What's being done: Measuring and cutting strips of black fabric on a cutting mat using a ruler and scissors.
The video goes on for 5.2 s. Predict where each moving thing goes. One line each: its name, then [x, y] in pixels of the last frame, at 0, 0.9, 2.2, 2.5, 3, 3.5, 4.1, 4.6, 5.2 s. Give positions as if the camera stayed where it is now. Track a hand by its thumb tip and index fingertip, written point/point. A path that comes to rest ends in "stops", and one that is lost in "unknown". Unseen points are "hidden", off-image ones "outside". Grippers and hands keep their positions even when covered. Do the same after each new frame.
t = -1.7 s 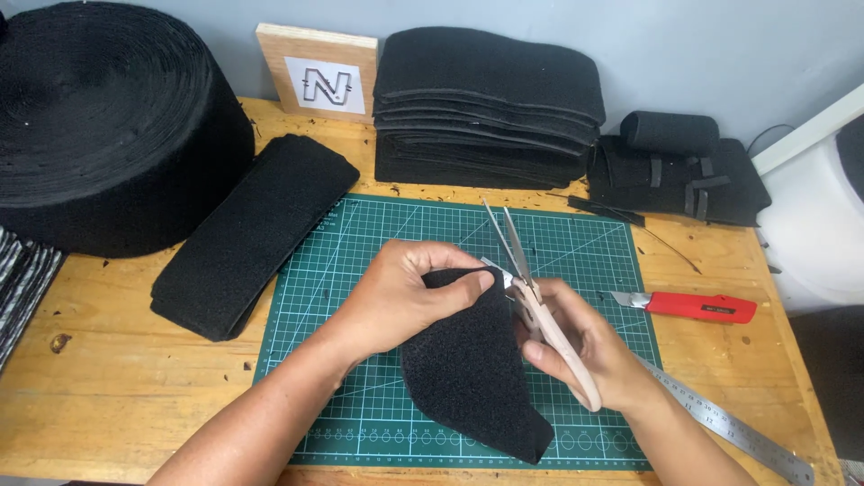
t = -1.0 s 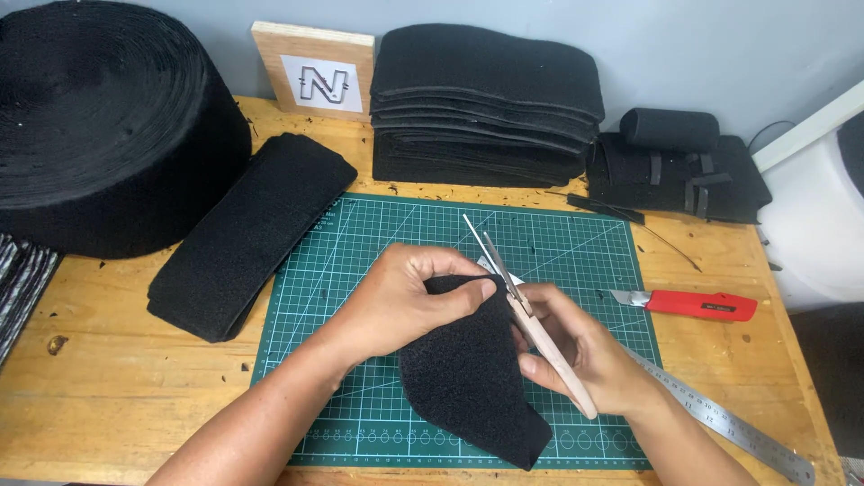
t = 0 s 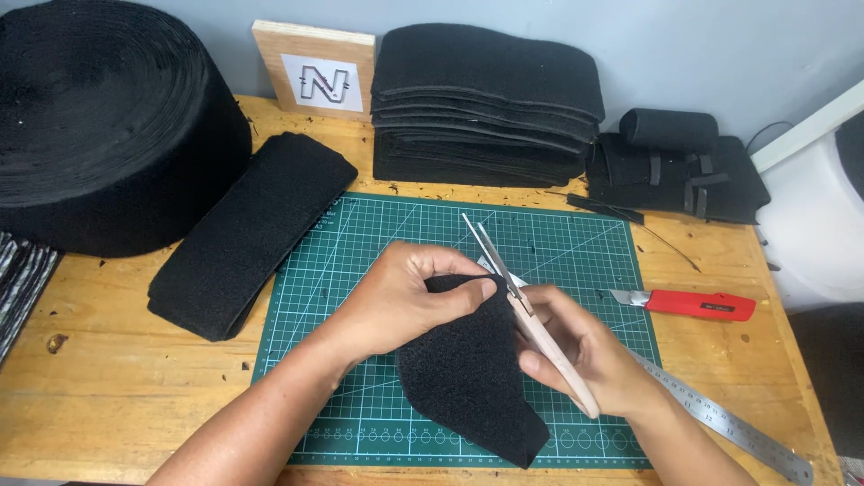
scissors with pale pink handles: [522, 311] [520, 308] [587, 263] [589, 262] [598, 249] [548, 271] [528, 294] [522, 302] [521, 303]
black fabric strip: [464, 373] [466, 371] [494, 353] [491, 350] [466, 368] [450, 367] [450, 353] stops
left hand: [489, 289]/[496, 288] [489, 286]/[496, 285] [497, 280]/[496, 249] [505, 279]/[502, 250] [492, 291]/[500, 294] [493, 276]/[503, 274] [482, 264]/[482, 265] [488, 272]/[485, 277] [491, 275]/[488, 280]
right hand: [518, 362]/[503, 315] [517, 362]/[503, 310] [540, 306]/[560, 260] [541, 301]/[564, 256] [542, 295]/[566, 245] [519, 319]/[530, 270] [515, 343]/[509, 283] [512, 356]/[503, 296] [510, 354]/[499, 296]

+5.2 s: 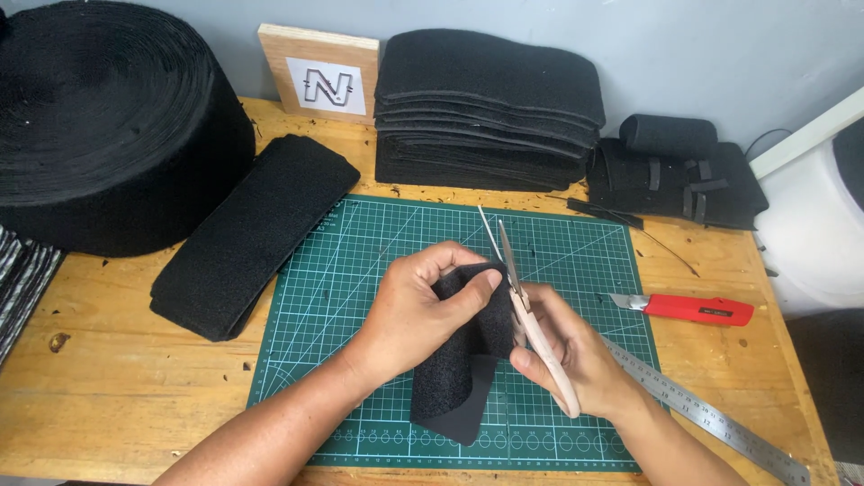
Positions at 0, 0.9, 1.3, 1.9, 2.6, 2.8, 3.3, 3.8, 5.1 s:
scissors with pale pink handles: [522, 305] [522, 303] [521, 303] [521, 302] [540, 286] [542, 291] [525, 307] [522, 313] [541, 294]
black fabric strip: [450, 359] [453, 360] [453, 361] [453, 364] [447, 362] [440, 360] [429, 366] stops
right hand: [511, 355]/[501, 298] [509, 353]/[504, 310] [510, 351]/[503, 304] [510, 349]/[504, 301] [524, 340]/[514, 296] [529, 343]/[519, 288] [522, 364]/[510, 305] [519, 367]/[507, 309] [532, 344]/[519, 293]

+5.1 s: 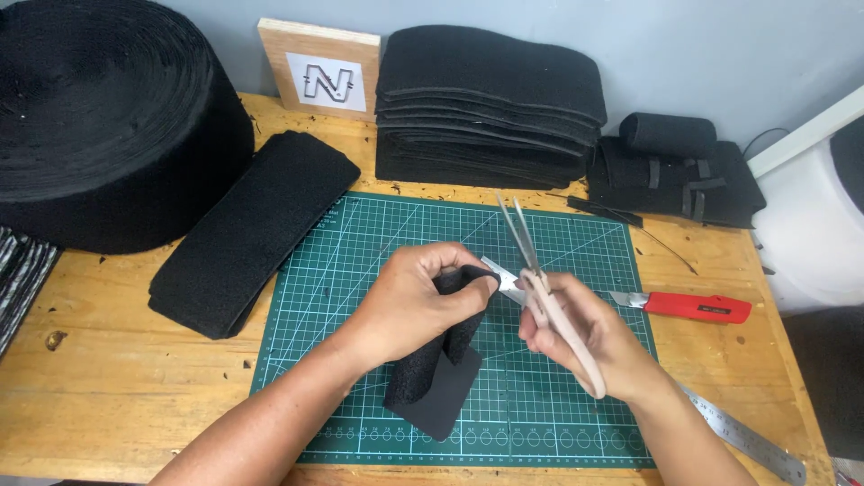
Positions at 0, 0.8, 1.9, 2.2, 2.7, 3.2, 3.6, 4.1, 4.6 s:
scissors with pale pink handles: [543, 292] [521, 309] stops
right hand: [534, 341]/[521, 290] [521, 363]/[508, 307] stops

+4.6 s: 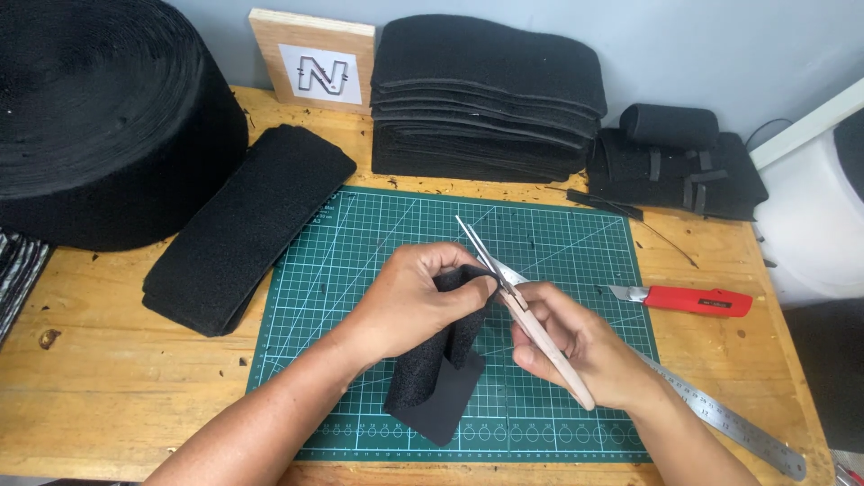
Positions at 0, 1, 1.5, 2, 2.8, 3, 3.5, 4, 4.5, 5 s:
scissors with pale pink handles: [517, 305] [536, 278] [614, 239] [589, 248] [613, 245] [613, 247] [561, 264] [551, 280] [531, 302] [527, 302]
black fabric strip: [425, 364] [434, 355] [488, 343] [486, 325] [510, 325] [506, 324] [481, 336] [464, 358] [454, 370] [453, 371]
left hand: [492, 283]/[497, 287] [500, 277]/[505, 271] [499, 270]/[499, 254] [475, 244]/[461, 236] [469, 256]/[470, 218] [466, 255]/[465, 226] [483, 248]/[488, 248] [489, 266]/[489, 263] [502, 281]/[503, 283] [501, 280]/[502, 285]
right hand: [513, 357]/[502, 306] [521, 333]/[524, 289] [565, 283]/[587, 234] [544, 297]/[571, 244] [562, 284]/[595, 235] [560, 287]/[591, 239] [527, 310]/[544, 257] [531, 333]/[533, 270] [521, 354]/[513, 291] [520, 355]/[512, 292]

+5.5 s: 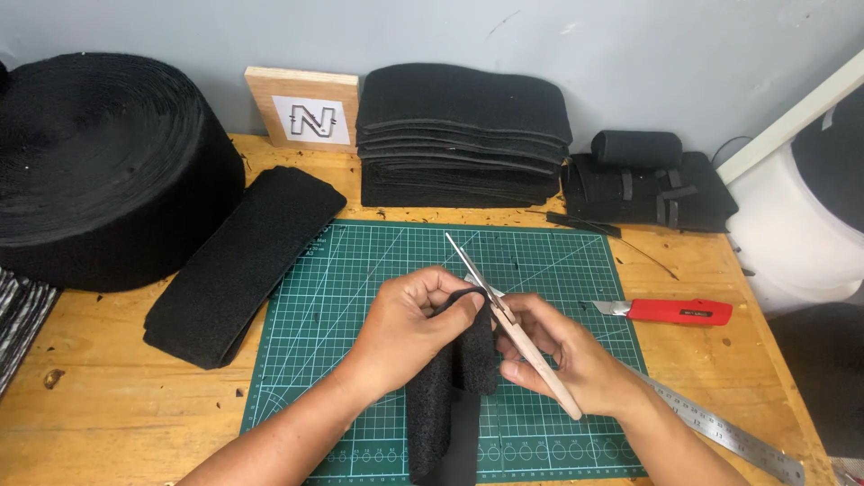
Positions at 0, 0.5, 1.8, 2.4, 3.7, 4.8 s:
scissors with pale pink handles: [506, 320] [504, 318] [504, 318] [504, 317] [506, 314] [581, 264]
black fabric strip: [439, 386] [438, 388] [438, 388] [437, 388] [434, 389] [471, 358]
left hand: [479, 299]/[478, 305] [477, 297]/[476, 305] [476, 296]/[476, 304] [476, 296]/[474, 307] [478, 298]/[479, 306] [466, 277]/[452, 270]
right hand: [502, 371]/[493, 317] [501, 366]/[490, 317] [500, 368]/[491, 318] [500, 364]/[490, 321] [502, 361]/[496, 318] [541, 315]/[551, 265]

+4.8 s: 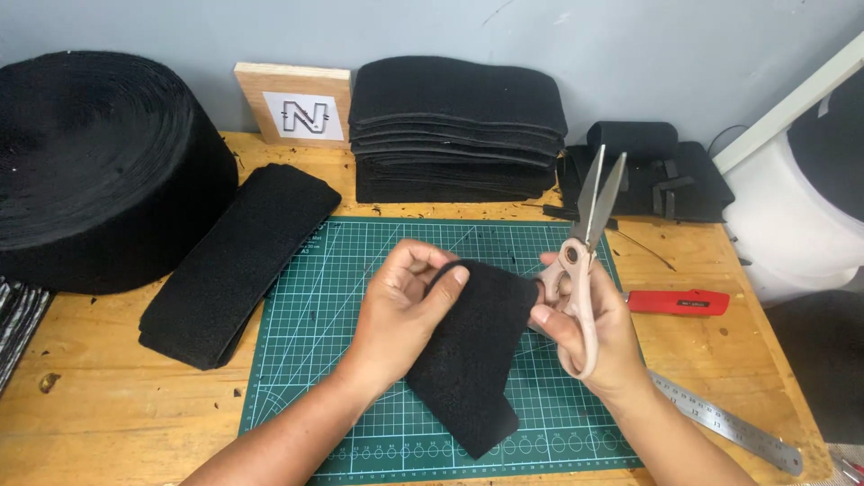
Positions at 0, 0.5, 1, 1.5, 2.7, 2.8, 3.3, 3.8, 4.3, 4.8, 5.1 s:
scissors with pale pink handles: [578, 257] [543, 273] [518, 286] [504, 305] [502, 307] [502, 307] [501, 307] [501, 303] [517, 293] [547, 253] [580, 232]
black fabric strip: [468, 354] [459, 364] [438, 347] [438, 350] [440, 352] [440, 352] [438, 352] [437, 349] [434, 284] [431, 241] [455, 236]
left hand: [461, 272]/[447, 265] [499, 307]/[494, 291] [458, 276]/[448, 267] [464, 279]/[450, 273] [464, 282]/[450, 276] [465, 282]/[450, 275] [464, 282]/[452, 278] [464, 281]/[451, 276] [400, 209]/[412, 204] [358, 192]/[351, 171] [384, 205]/[383, 180]
right hand: [538, 309]/[547, 258] [515, 319]/[527, 269] [499, 334]/[495, 282] [496, 358]/[489, 305] [496, 357]/[489, 306] [497, 358]/[489, 305] [498, 356]/[490, 306] [497, 348]/[492, 309] [500, 350]/[498, 295] [522, 307]/[541, 260] [543, 276]/[574, 236]

